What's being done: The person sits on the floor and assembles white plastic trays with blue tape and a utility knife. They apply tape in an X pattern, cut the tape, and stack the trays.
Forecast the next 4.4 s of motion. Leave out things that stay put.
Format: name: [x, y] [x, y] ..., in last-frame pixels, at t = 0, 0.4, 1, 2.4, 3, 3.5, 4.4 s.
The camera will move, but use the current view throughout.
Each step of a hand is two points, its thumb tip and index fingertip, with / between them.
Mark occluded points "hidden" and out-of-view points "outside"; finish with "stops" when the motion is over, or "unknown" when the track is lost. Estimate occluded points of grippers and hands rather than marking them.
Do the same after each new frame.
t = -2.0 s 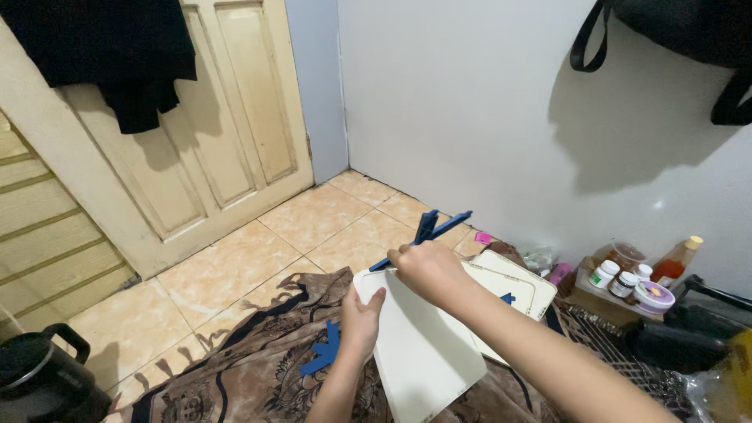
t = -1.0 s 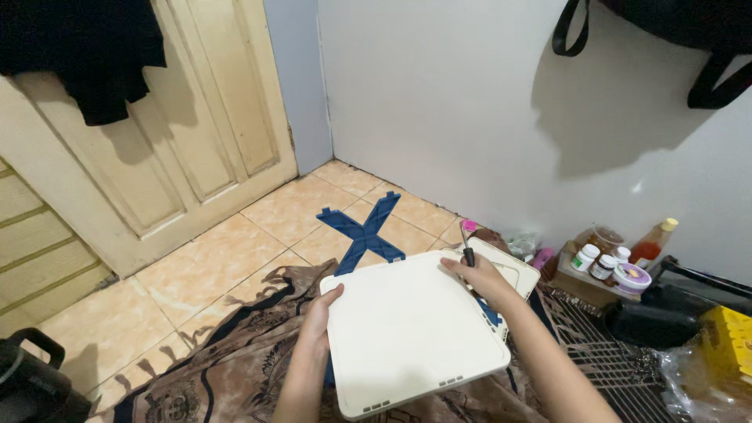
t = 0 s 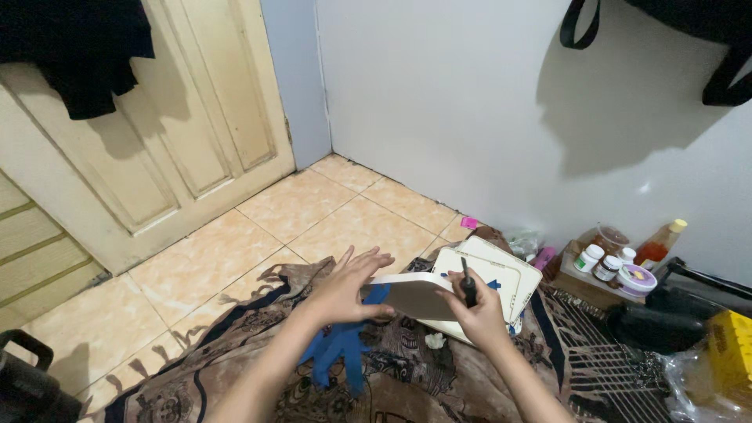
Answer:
white plastic tray: [417, 296] [406, 322] [403, 323] [371, 280] [382, 265] [389, 252] [381, 231]
blue X-shaped piece: [350, 327] [351, 349] [348, 349] [406, 325] [413, 325] [405, 321] [348, 348]
black-handled cutting tool: [468, 283] [416, 275] [406, 276] [411, 262] [403, 265] [394, 251] [457, 331]
left hand: [394, 312]/[392, 261] [395, 315]/[385, 289] [388, 323]/[378, 295] [368, 298]/[371, 238] [379, 302]/[383, 245] [372, 287]/[386, 240] [375, 298]/[397, 279]
right hand: [442, 293]/[454, 292] [408, 305]/[419, 270] [398, 306]/[405, 284] [393, 272]/[390, 280] [390, 272]/[395, 279] [384, 260]/[390, 271] [421, 333]/[439, 309]

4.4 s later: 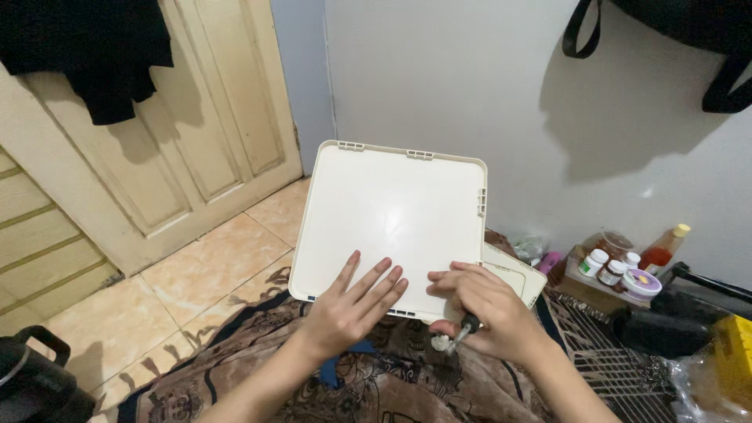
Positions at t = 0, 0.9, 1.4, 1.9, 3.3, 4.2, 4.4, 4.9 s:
white plastic tray: [391, 233] [397, 230] [417, 339] [422, 335] [386, 308] [395, 329] [385, 322] [391, 293]
blue X-shaped piece: [358, 345] [359, 343] [349, 327] [349, 348] [355, 323] [429, 272] [441, 291] [424, 329]
black-handled cutting tool: [464, 329] [455, 376] [456, 275] [438, 282] [454, 267] [457, 319] [443, 339] [440, 349]
left hand: [383, 298]/[406, 280] [379, 294]/[405, 286] [389, 302]/[390, 282] [395, 315]/[384, 296] [353, 289]/[357, 290] [325, 301]/[319, 295] [366, 320]/[344, 298] [378, 282]/[379, 266]
right hand: [429, 331]/[447, 308] [426, 342]/[439, 322] [438, 283]/[451, 279] [426, 289]/[443, 276] [444, 275]/[458, 271] [447, 316]/[452, 328] [429, 334]/[429, 341] [441, 359]/[446, 355]

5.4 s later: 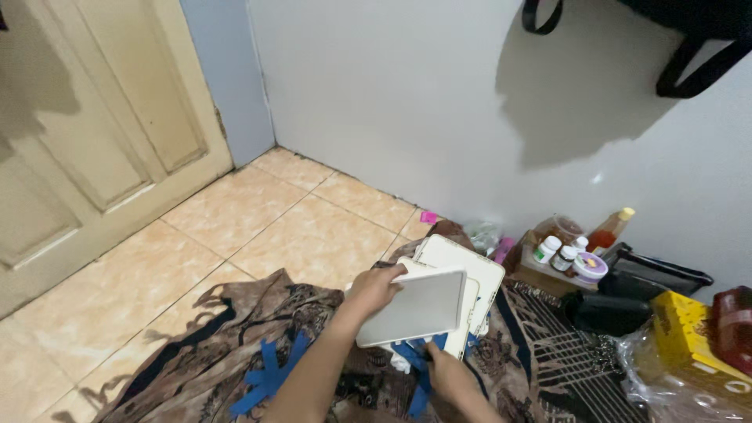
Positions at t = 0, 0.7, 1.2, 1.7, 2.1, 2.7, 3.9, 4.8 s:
white plastic tray: [411, 308] [412, 309] [403, 311] [397, 305] [374, 310] [387, 359] [337, 362] [409, 388]
blue X-shaped piece: [418, 362] [428, 359] [426, 363] [424, 359] [390, 360] [408, 293] [329, 285] [388, 321]
black-handled cutting tool: [428, 352] hidden hidden hidden [396, 349] [442, 328] hidden [439, 340]
white plastic tray with blue X: [463, 308] [463, 308] [463, 308] [463, 308] [463, 308] [463, 308] [436, 303] [458, 286]
left hand: [400, 284]/[403, 268] [398, 282]/[399, 263] [389, 282]/[388, 266] [382, 273]/[381, 258] [358, 277]/[352, 265] [376, 385]/[365, 390] [283, 357]/[281, 365] [365, 413]/[347, 404]
right hand: [428, 364]/[427, 343] [420, 375]/[418, 358] [414, 378]/[407, 360] [407, 379]/[398, 358] [401, 354]/[397, 344] [448, 340]/[447, 323] [463, 332]/[475, 339] [439, 346]/[445, 338]

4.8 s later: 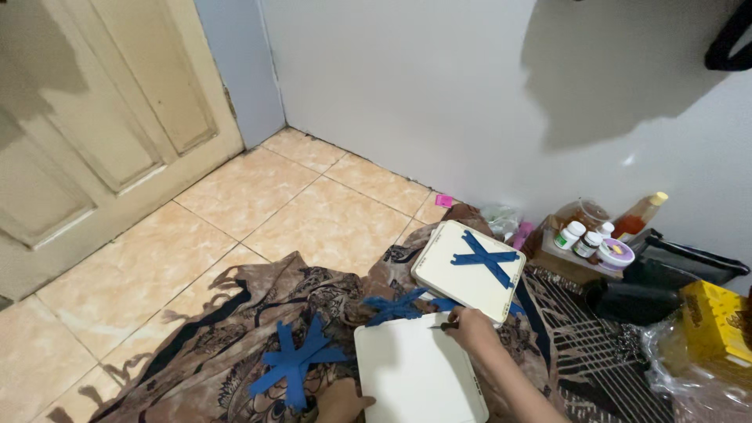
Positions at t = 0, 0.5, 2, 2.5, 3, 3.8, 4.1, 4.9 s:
white plastic tray: [417, 374] [406, 365] [404, 370] stops
black-handled cutting tool: [447, 325] [432, 313] [418, 304] [430, 316] [413, 310] [414, 308] [418, 302] [418, 311]
left hand: [373, 400]/[354, 392] [376, 323]/[360, 299] [380, 309]/[379, 304] [375, 303]/[371, 301] stops
right hand: [447, 332]/[452, 323] [424, 314]/[429, 307] [410, 308]/[416, 296] [423, 316]/[433, 306] [408, 314]/[419, 299] [406, 310]/[413, 299] [410, 302]/[419, 288] [407, 313]/[414, 303]

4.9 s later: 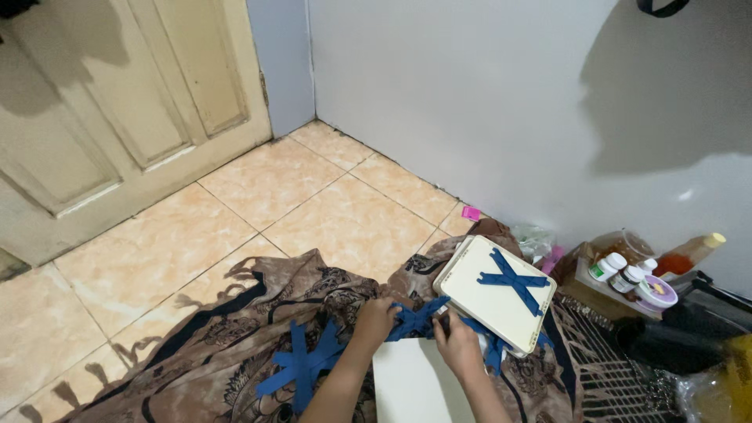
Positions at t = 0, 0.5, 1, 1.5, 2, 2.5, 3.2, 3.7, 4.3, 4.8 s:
white plastic tray: [419, 385] [421, 382] [415, 362] [482, 303] [466, 321] [442, 343] [471, 327] [458, 321] [445, 338] [469, 360]
blue X-shaped piece: [416, 321] [414, 316] [402, 285] [402, 296] [409, 301] [380, 363] [397, 314] [383, 309] [383, 310] [392, 370]
black-handled cutting tool: [444, 322] [448, 322] [494, 319] [540, 320] [541, 409] [501, 357] [516, 361] [503, 370] [483, 380] [521, 341]
left hand: [402, 305]/[395, 304] [401, 305]/[394, 303] [371, 283]/[378, 277] [405, 299]/[401, 279] [440, 331]/[435, 296] [458, 380]/[442, 330] [475, 372]/[439, 317] [466, 371]/[420, 322] [465, 377]/[415, 326] [436, 326]/[429, 291]
right hand: [433, 323]/[441, 313] [443, 323]/[452, 316] [472, 319]/[483, 313] [511, 310]/[520, 302] [507, 399]/[518, 381] [474, 366]/[475, 351] [492, 357]/[493, 361] [480, 363]/[485, 361] [469, 387]/[479, 367] [487, 349]/[490, 335]

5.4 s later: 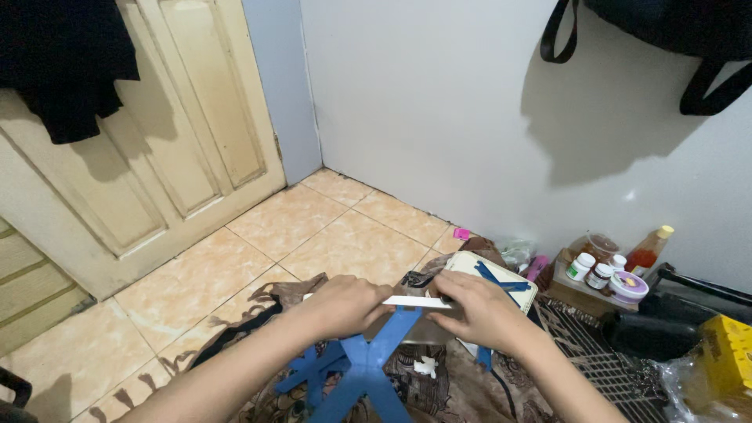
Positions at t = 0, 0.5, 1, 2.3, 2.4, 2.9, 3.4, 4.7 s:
white plastic tray: [405, 320] [389, 259] [409, 222] [416, 230] [415, 227] [407, 332] [406, 317] [402, 324]
blue X-shaped piece: [367, 364] [384, 340] hidden hidden [351, 364] [376, 342] [351, 347] [384, 357]
black-handled cutting tool: [447, 301] [519, 305] [535, 329] [543, 337] [539, 314] [455, 284] [431, 291] [453, 302]
left hand: [391, 310]/[383, 303] [398, 356]/[389, 273] [378, 302]/[402, 276] [387, 309]/[409, 285] [393, 305]/[408, 265] [391, 314]/[390, 282] [388, 331]/[375, 289] [353, 334]/[378, 288]
right hand: [431, 319]/[437, 297] [435, 322]/[429, 313] [437, 333]/[433, 338] [444, 350]/[442, 348] [434, 324]/[438, 320] [431, 301]/[438, 286] [417, 304]/[427, 285] [438, 318]/[433, 295]

